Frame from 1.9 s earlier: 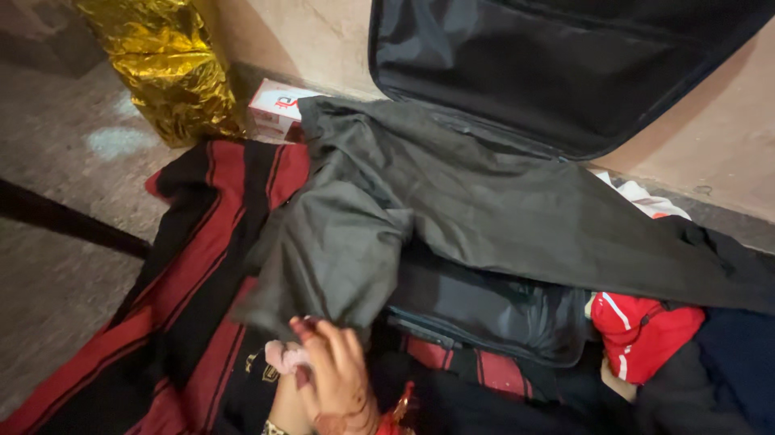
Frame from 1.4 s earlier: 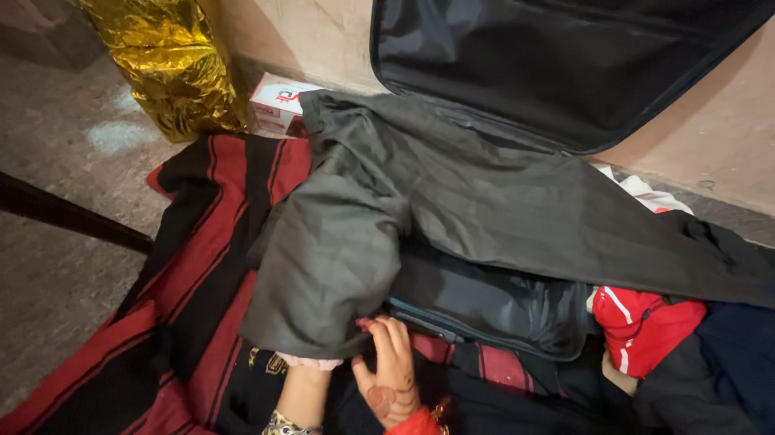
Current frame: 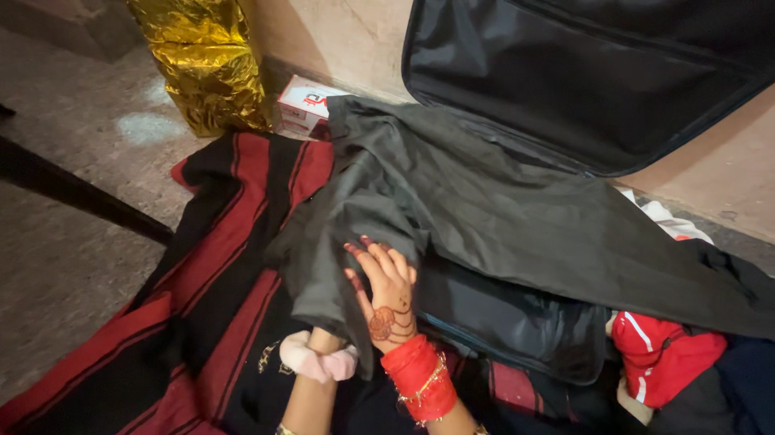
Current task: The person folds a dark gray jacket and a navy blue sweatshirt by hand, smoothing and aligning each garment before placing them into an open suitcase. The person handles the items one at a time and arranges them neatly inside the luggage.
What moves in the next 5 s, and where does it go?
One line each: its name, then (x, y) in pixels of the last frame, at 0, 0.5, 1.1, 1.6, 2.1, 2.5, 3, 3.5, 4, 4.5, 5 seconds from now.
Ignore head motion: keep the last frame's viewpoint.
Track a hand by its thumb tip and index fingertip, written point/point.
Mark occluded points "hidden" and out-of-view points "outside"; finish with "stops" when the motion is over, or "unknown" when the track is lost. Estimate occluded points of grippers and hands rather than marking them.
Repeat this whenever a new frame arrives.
dark gray garment: (460, 203) (463, 208) (453, 209) (452, 208) (453, 208) (446, 205) (462, 207) (481, 212) (463, 209) (457, 207) (439, 210)
left hand: (285, 281)/(336, 256) (323, 284)/(323, 262) (392, 324)/(376, 282) (368, 312)/(369, 287) (365, 322)/(367, 293) (380, 324)/(376, 294) (398, 299)/(393, 288) (455, 305)/(456, 295) (657, 327)/(669, 281) (627, 318)/(605, 264) (605, 303)/(575, 262)
right hand: (348, 275)/(350, 246) (348, 268)/(359, 245) (420, 283)/(409, 241) (435, 260)/(427, 231) (481, 225)/(478, 226) (391, 264)/(390, 233) (415, 267)/(410, 258) (701, 328)/(688, 323) (689, 321)/(720, 316) (646, 288)/(654, 261) (627, 298)/(634, 273)

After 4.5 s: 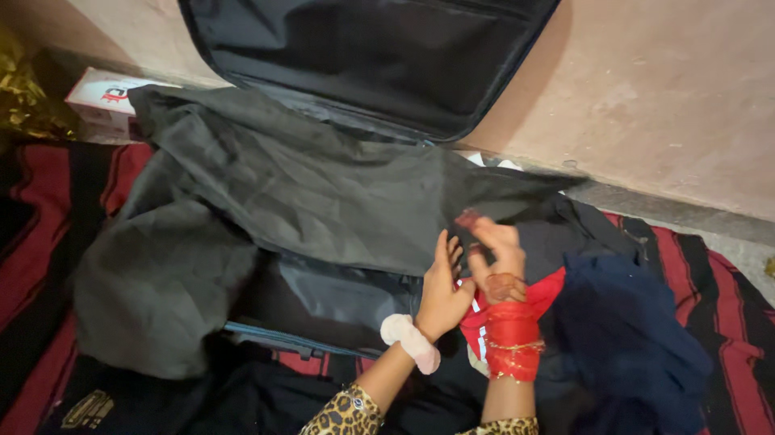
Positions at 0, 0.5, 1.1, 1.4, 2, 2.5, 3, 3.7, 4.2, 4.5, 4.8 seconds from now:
dark gray garment: (279, 199) (263, 206) (264, 206) (262, 203) (217, 219) (224, 218) (228, 214) (225, 227) (225, 223) (230, 220) (238, 222)
left hand: (467, 279)/(443, 230) (452, 267)/(422, 232) (405, 287)/(403, 229) (401, 272)/(396, 226) (391, 256)/(387, 249) (356, 252)/(357, 252) (349, 256)/(348, 265) (298, 229)/(290, 217) (304, 225)/(306, 205) (319, 227)/(314, 207) (319, 234)/(298, 207)
right hand: (477, 247)/(477, 219) (463, 260)/(464, 234) (465, 266)/(467, 248) (474, 258)/(469, 234) (364, 261)/(342, 235) (377, 257)/(385, 238) (376, 276)/(380, 248) (367, 298)/(361, 268) (366, 307)/(364, 282) (366, 297)/(369, 273) (357, 242)/(365, 252)

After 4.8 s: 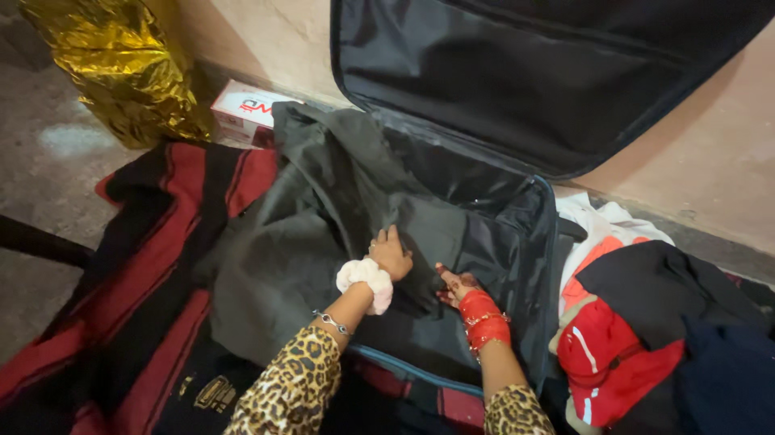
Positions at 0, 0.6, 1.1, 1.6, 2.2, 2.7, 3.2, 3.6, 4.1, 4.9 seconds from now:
dark gray garment: (332, 232) (338, 228) (317, 219) (324, 219) (330, 219) (331, 222) (289, 242) (274, 265) (268, 273) (279, 262)
left hand: (409, 255)/(390, 225) (385, 204)/(406, 215) (329, 220)/(371, 208) (331, 220)/(368, 206) (333, 217)/(352, 226) (359, 235)/(356, 244) (345, 298)/(367, 301) (296, 357)/(323, 363) (181, 306)/(217, 300) (225, 295)/(204, 291)
right hand: (440, 266)/(444, 276) (453, 215)/(452, 221) (426, 185)/(432, 195) (430, 171)/(425, 179) (435, 159)/(458, 173) (440, 159)/(447, 155) (273, 367)/(254, 346) (283, 368)/(256, 360) (276, 388)/(263, 381) (319, 364)/(304, 353)

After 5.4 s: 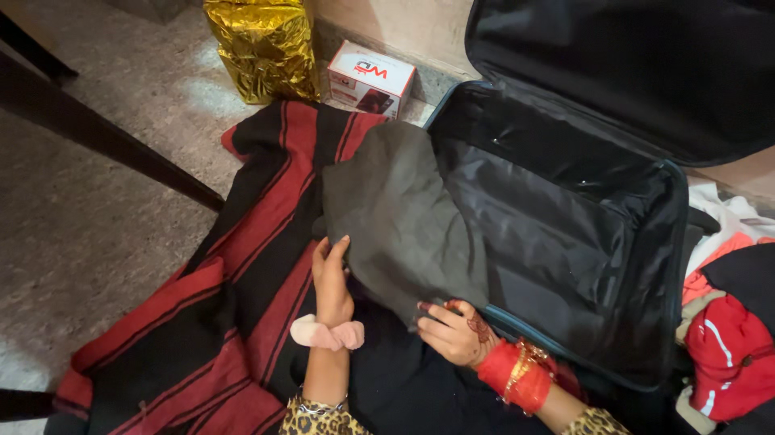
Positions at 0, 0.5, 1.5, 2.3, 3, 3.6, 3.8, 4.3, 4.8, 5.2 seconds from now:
dark gray garment: (402, 220) (425, 255) (422, 251) (427, 255) (477, 272) (501, 298) (502, 293) (514, 303) (616, 278) (655, 234)
left hand: (344, 240)/(337, 233) (337, 238)/(336, 230) (347, 264)/(330, 255) (345, 256)/(324, 246) (422, 303)/(407, 286) (471, 385)/(476, 367) (505, 398)/(484, 361) (503, 379)/(499, 358) (528, 197)/(534, 181) (521, 142)/(556, 118)
right hand: (430, 335)/(423, 331) (548, 338)/(547, 342) (554, 311)/(550, 308) (562, 305)/(558, 302) (657, 286)/(660, 278) (667, 292)/(667, 283) (665, 291)/(668, 282) (678, 300)/(680, 292) outside outside

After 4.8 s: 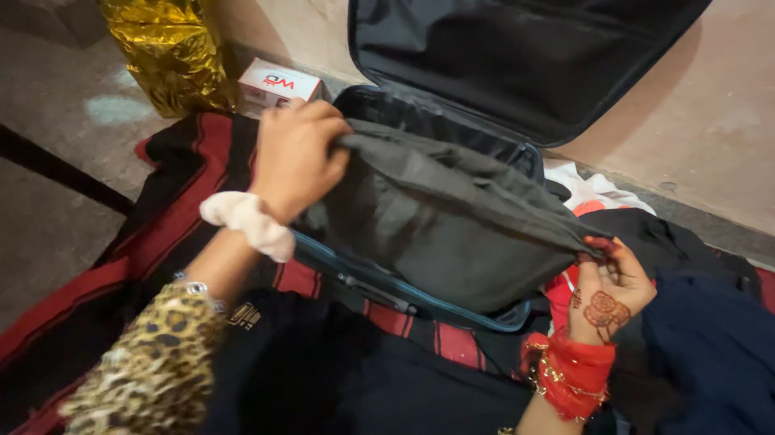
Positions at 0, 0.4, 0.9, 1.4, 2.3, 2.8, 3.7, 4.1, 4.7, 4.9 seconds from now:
dark gray garment: (436, 217) (476, 187) (561, 181) (763, 159) (614, 300) (628, 304) (642, 309) (679, 331) (673, 332) (671, 333)
left hand: (342, 149)/(346, 136) (357, 117)/(379, 97) (416, 98)/(441, 83) (533, 94)/(561, 79) (466, 224)/(472, 221) (497, 236)/(497, 239) (551, 223)/(560, 212) (696, 308)/(681, 291) (621, 413)/(653, 364) (630, 358)/(647, 329)
right hand: (584, 253)/(605, 239) (592, 196)/(623, 171) (728, 207)/(753, 194) outside outside (560, 283)/(580, 261) (616, 292)/(592, 264) (733, 364)/(704, 320) (724, 403)/(713, 380) (697, 402)/(688, 385)

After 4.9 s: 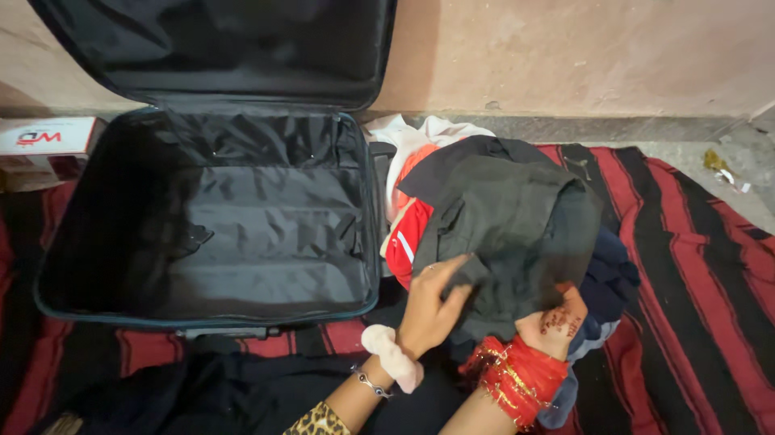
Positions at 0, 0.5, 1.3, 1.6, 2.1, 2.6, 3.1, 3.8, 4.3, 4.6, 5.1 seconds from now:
dark gray garment: (511, 239) (509, 241) (506, 243) (510, 240) (499, 233) (379, 209) (349, 239) (292, 235) (308, 224) (308, 225) (306, 215)
left hand: (472, 287)/(477, 252) (507, 327)/(520, 280) (431, 280)/(416, 268) (433, 280)/(417, 280) (448, 253)/(452, 256) (432, 312)/(421, 245) (262, 221)/(248, 198) (223, 204)/(252, 204) (277, 205)/(275, 210) (282, 221)/(273, 201) (274, 211)/(239, 180)
right hand: (558, 285)/(548, 274) (520, 284)/(539, 276) (528, 267)/(546, 269) (532, 268)/(554, 269) (497, 273)/(559, 239) (447, 258)/(442, 235) (392, 261)/(372, 254) (384, 258)/(365, 250) (344, 235)/(354, 200) (345, 248)/(345, 222) (329, 245)/(326, 228)

